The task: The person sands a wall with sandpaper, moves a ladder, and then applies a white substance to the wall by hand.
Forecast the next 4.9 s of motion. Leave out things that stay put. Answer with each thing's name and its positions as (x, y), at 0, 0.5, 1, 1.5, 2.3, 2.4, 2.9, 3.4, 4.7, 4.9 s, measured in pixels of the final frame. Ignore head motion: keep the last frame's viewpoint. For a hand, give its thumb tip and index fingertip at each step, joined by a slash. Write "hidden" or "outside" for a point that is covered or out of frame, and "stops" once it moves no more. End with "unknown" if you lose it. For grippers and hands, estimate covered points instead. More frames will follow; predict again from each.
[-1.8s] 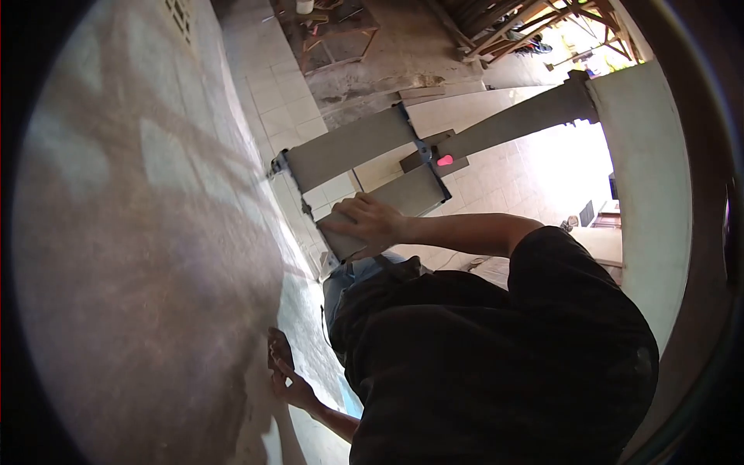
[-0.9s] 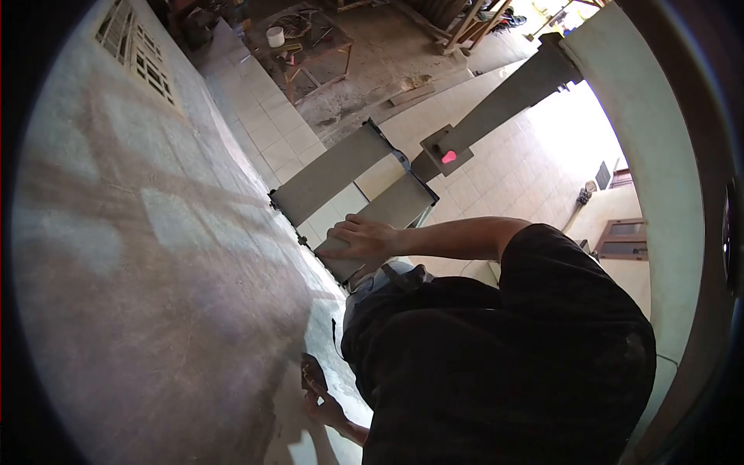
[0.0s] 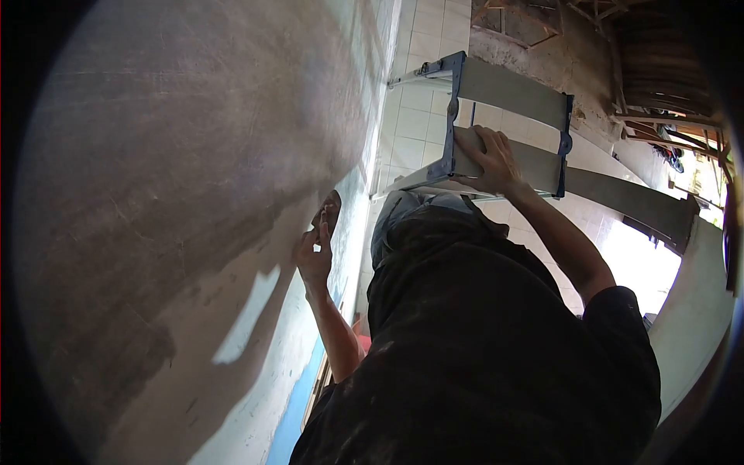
dark brown sandpaper piece: (328, 214) (326, 212) (327, 212) (327, 212) (326, 211) (326, 211) (322, 205) (318, 210) (260, 239) (260, 240)
left hand: (323, 227)/(322, 231) (322, 226)/(320, 234) (323, 227)/(321, 234) (323, 226)/(322, 236) (322, 225)/(322, 234) (321, 223)/(321, 231) (319, 219)/(318, 225) (317, 223)/(313, 223) (259, 261)/(257, 263) (259, 261)/(258, 264)
right hand: (457, 178)/(456, 135) (457, 179)/(454, 137) (459, 178)/(454, 137) (459, 180)/(455, 137) (461, 181)/(455, 137) (461, 181)/(455, 137) (460, 180)/(455, 136) (472, 149)/(463, 110) (443, 146)/(440, 128) (443, 147)/(439, 128)

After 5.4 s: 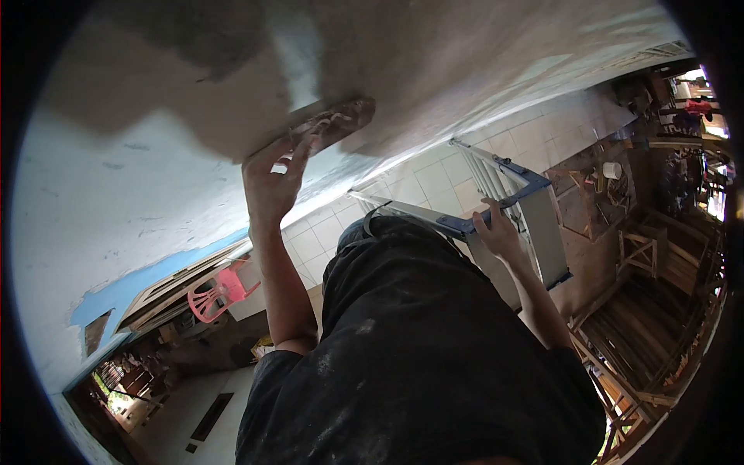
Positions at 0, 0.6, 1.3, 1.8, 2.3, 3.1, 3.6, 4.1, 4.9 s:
dark brown sandpaper piece: (331, 124) (319, 129) (304, 99) (301, 98) (297, 96) (270, 41) (276, 44) (281, 47) (294, 105)
left hand: (314, 142)/(303, 137) (299, 141)/(292, 136) (282, 105)/(280, 130) (283, 102)/(271, 119) (277, 97)/(275, 135) (232, 48)/(228, 64) (241, 54)/(239, 70) (246, 48)/(243, 76) (274, 102)/(273, 138)
right hand: (476, 217)/(484, 200) (338, 154)/(353, 99) (306, 90)/(326, 89) (298, 89)/(311, 84) (297, 88)/(311, 84) (270, 31)/(285, 26) (267, 30)/(285, 24) (277, 32)/(289, 25) (291, 94)/(303, 85)

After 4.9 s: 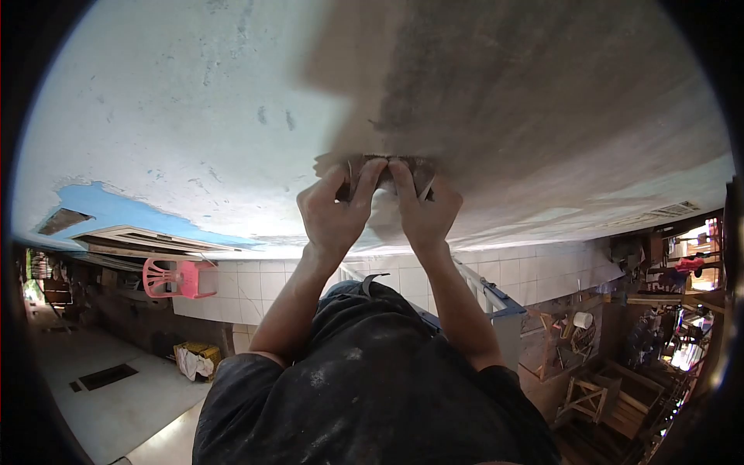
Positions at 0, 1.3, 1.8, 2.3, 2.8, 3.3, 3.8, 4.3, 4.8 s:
left hand: (378, 162)/(359, 185) (373, 152)/(356, 174) (366, 155)/(356, 163) (368, 158)/(356, 171) (367, 166)/(354, 174) (365, 172)/(351, 190) (368, 170)/(355, 174) stops
right hand: (391, 163)/(400, 162) (392, 152)/(401, 146) (385, 157)/(394, 152) (383, 159)/(393, 152) (383, 167)/(391, 162) (383, 173)/(388, 172) (384, 170)/(389, 168) (385, 169)/(391, 166) (390, 166)/(394, 162)

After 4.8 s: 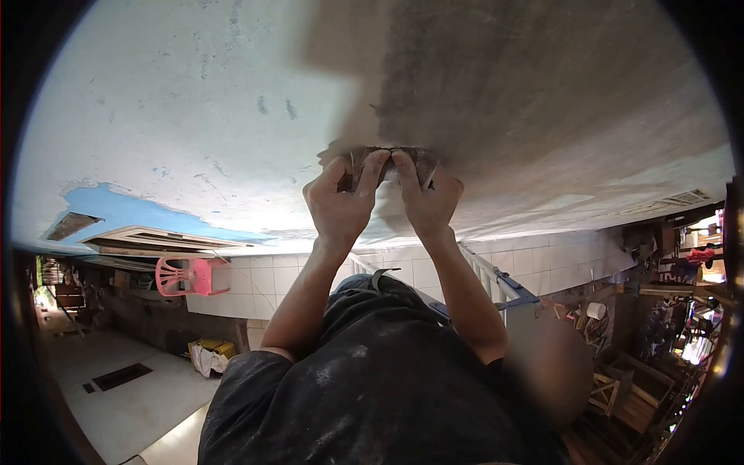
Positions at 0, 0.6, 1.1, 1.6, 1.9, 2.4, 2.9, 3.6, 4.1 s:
dark brown sandpaper piece: (391, 164) (393, 158) (383, 148) (377, 146) (375, 165) (378, 163) (379, 149) (391, 168) (391, 167)
left hand: (371, 158)/(367, 165) (377, 149)/(364, 170) (366, 135)/(358, 155) (357, 142)/(345, 160) (363, 155)/(351, 178) (359, 156)/(352, 173) (358, 139)/(349, 146) (376, 160)/(367, 163) (378, 162)/(365, 176)
right hand: (396, 153)/(400, 149) (398, 147)/(403, 146) (389, 142)/(395, 137) (382, 131)/(388, 130) (378, 155)/(385, 149) (380, 149)/(388, 145) (383, 137)/(391, 135) (395, 161)/(400, 155) (396, 162)/(400, 157)

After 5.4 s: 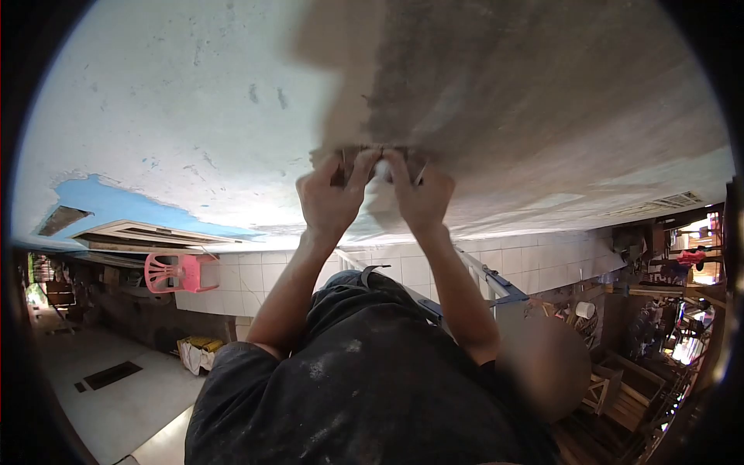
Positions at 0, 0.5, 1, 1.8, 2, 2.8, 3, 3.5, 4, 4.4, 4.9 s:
dark brown sandpaper piece: (381, 162) (390, 167) (394, 170) (400, 163) (399, 172) (388, 179) (391, 166) (387, 167) (386, 161) (388, 172) (391, 173)
left hand: (364, 156)/(357, 158) (379, 158)/(363, 176) (380, 163)/(368, 176) (388, 150)/(367, 175) (390, 163)/(370, 187) (377, 170)/(361, 191) (377, 158)/(361, 180) (375, 158)/(359, 180) (374, 153)/(363, 169) (378, 164)/(361, 183) (382, 165)/(366, 185)
right hand: (387, 155)/(391, 157) (397, 159)/(399, 158) (399, 161)/(405, 161) (407, 151)/(410, 150) (404, 161)/(409, 160) (392, 169)/(397, 168) (397, 157)/(401, 155) (391, 159)/(395, 160) (391, 157)/(392, 157) (395, 162)/(396, 162) (396, 165)/(396, 165)

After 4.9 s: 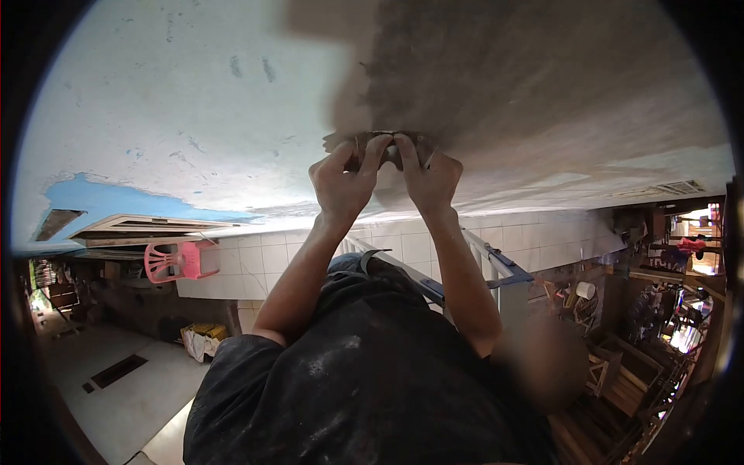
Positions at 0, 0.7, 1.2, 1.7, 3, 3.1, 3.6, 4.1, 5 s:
dark brown sandpaper piece: (392, 149) (393, 164) (400, 154) (401, 141) (380, 153) (382, 141) (380, 141) (380, 144) (379, 137)
left hand: (382, 141)/(365, 163) (385, 151)/(370, 173) (389, 146)/(371, 171) (389, 131)/(368, 160) (365, 147)/(349, 172) (370, 130)/(353, 160) (364, 131)/(351, 160) (363, 136)/(347, 166) (356, 132)/(348, 150)
right hand: (397, 141)/(397, 140) (398, 153)/(400, 152) (406, 142)/(408, 142) (404, 133)/(407, 134) (384, 144)/(388, 144) (388, 134)/(390, 134) (383, 133)/(386, 141) (383, 139)/(387, 139) (381, 129)/(384, 130)

